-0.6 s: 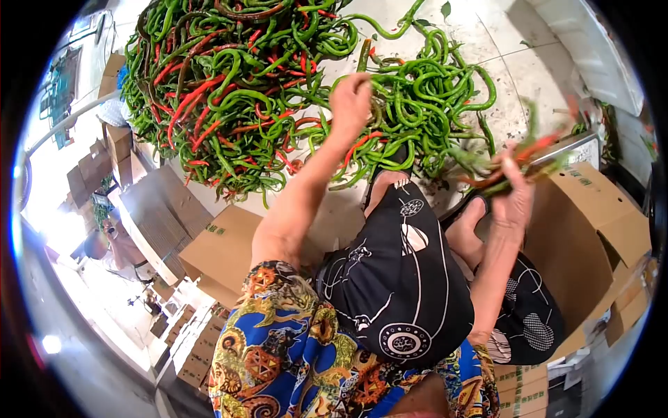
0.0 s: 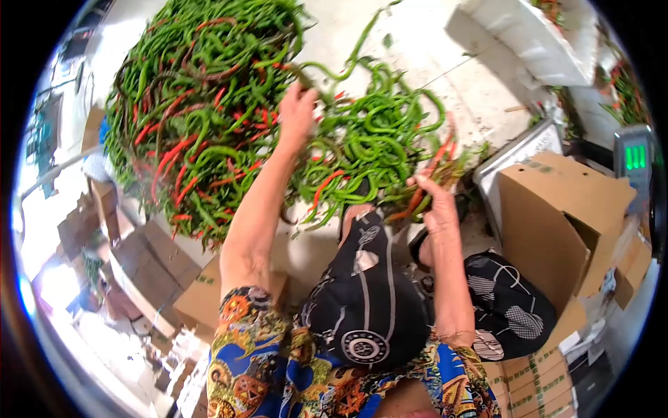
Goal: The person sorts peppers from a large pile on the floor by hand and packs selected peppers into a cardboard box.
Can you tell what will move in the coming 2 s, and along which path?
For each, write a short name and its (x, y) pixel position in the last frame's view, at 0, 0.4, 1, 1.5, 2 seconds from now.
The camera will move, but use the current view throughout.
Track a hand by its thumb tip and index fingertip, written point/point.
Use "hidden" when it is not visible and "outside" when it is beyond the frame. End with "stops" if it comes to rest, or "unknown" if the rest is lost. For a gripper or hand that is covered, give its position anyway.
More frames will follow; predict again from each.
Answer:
thick dark green pepper: (302, 77) (438, 56) (400, 78) (359, 106) (476, 48)
left hand: (312, 89)/(311, 88) (431, 62)/(423, 65) (392, 87)/(390, 87) (361, 114)/(361, 112) (467, 31)/(475, 47)

